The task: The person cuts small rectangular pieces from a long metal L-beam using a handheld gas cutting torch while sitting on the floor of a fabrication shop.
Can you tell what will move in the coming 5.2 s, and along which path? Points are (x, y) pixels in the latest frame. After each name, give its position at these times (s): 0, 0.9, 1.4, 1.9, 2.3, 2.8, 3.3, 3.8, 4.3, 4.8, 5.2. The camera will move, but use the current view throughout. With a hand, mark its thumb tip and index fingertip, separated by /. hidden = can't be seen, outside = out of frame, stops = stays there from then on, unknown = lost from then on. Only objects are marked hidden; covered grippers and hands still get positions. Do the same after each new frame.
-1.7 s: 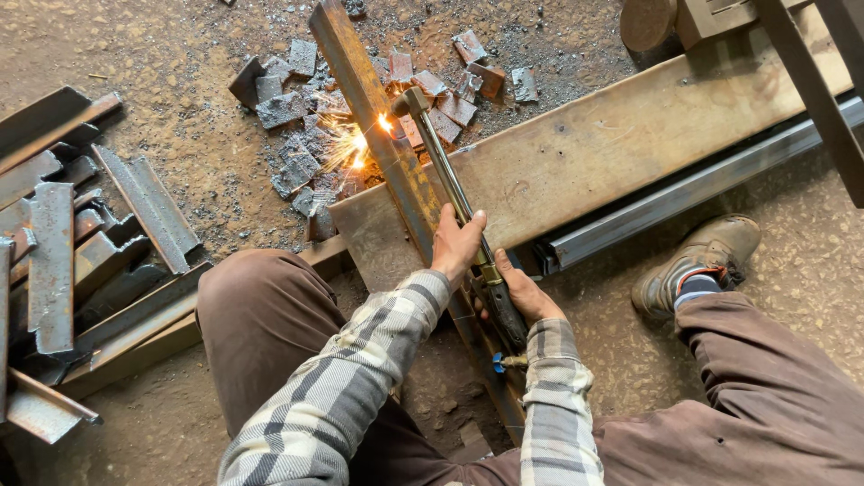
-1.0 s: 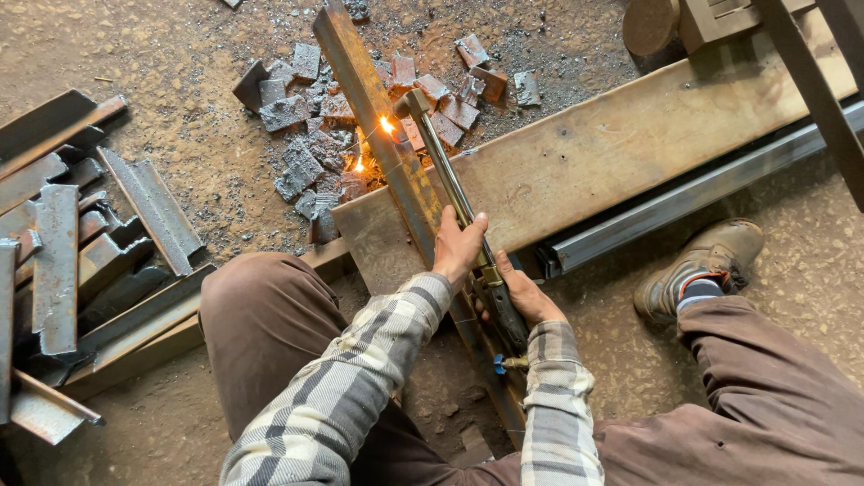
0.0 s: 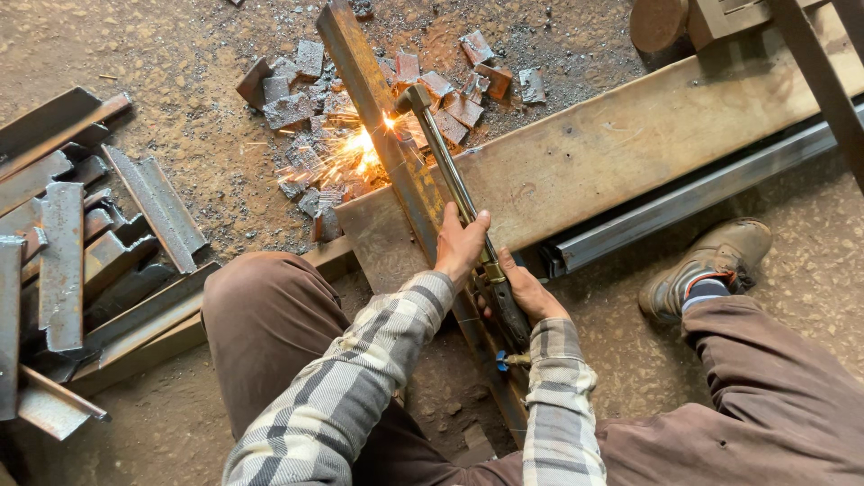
gas cutting torch: (471, 227) (471, 226) (472, 225) (472, 225) (473, 226) (472, 224) (472, 224) (472, 224) (472, 222) (417, 224) (423, 227)
left hand: (485, 213)/(470, 216) (486, 214)/(470, 219) (488, 213)/(470, 216) (488, 212)/(470, 217) (487, 212)/(470, 216) (488, 213)/(471, 216) (487, 212)/(470, 216) (488, 211)/(470, 214) (487, 210)/(470, 210) (420, 220)/(429, 222) (416, 218)/(436, 223)
right hand: (506, 248)/(480, 284) (505, 247)/(480, 285) (506, 246)/(478, 281) (506, 245)/(478, 279) (506, 245)/(477, 278) (506, 245)/(479, 279) (505, 245)/(479, 279) (506, 245)/(479, 279) (508, 244)/(481, 278) (462, 263)/(462, 286) (453, 284)/(464, 283)

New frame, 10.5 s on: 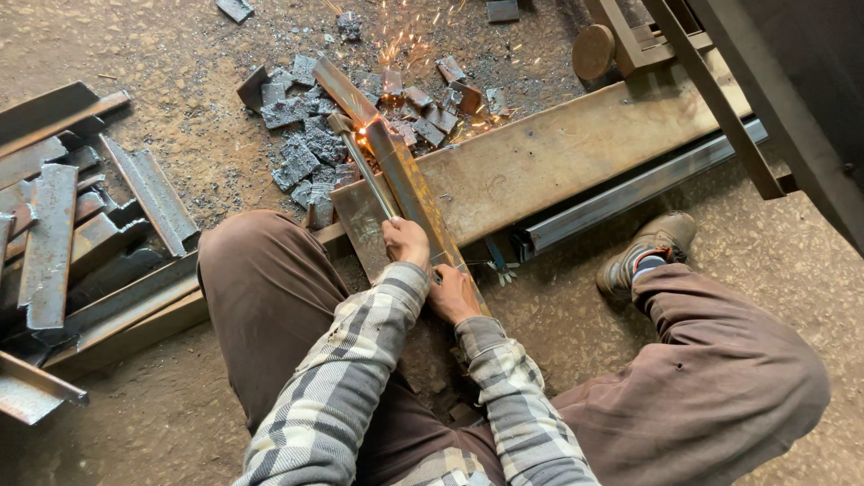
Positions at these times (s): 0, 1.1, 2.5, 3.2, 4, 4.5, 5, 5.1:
gas cutting torch: (397, 223) (474, 215) (482, 221) (470, 226) stops
left hand: (392, 218)/(401, 225) (481, 202)/(478, 208) (495, 217)/(483, 215) (477, 212)/(470, 222) stops
right hand: (422, 279)/(433, 275) (496, 244)/(472, 266) (504, 241)/(478, 276) (492, 237)/(471, 277) stops

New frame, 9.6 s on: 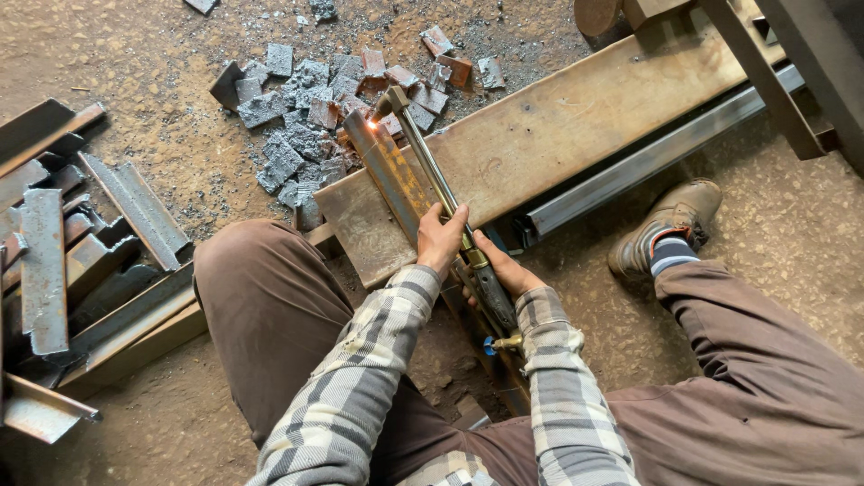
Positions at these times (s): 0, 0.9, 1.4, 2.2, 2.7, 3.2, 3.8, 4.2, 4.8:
gas cutting torch: (456, 220) (457, 220) (468, 202) (456, 210) (462, 217) stops
right hand: (480, 231)/(463, 275) (479, 234)/(464, 274) (490, 226)/(473, 255) (482, 231)/(463, 265) stops

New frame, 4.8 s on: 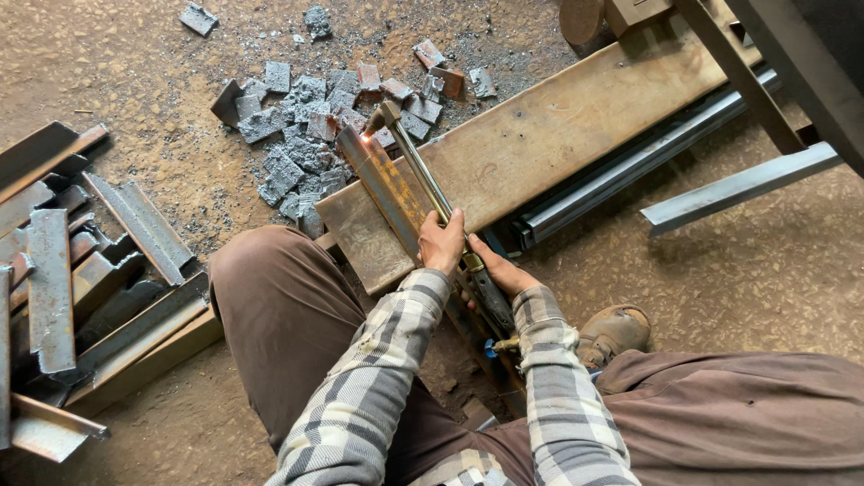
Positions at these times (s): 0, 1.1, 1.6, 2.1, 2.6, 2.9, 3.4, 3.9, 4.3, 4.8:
right hand: (472, 236)/(457, 271) (472, 236)/(458, 268) (472, 236)/(459, 272) (473, 236)/(462, 276) (475, 236)/(463, 276) (475, 237)/(465, 276) (477, 236)/(467, 277) stops

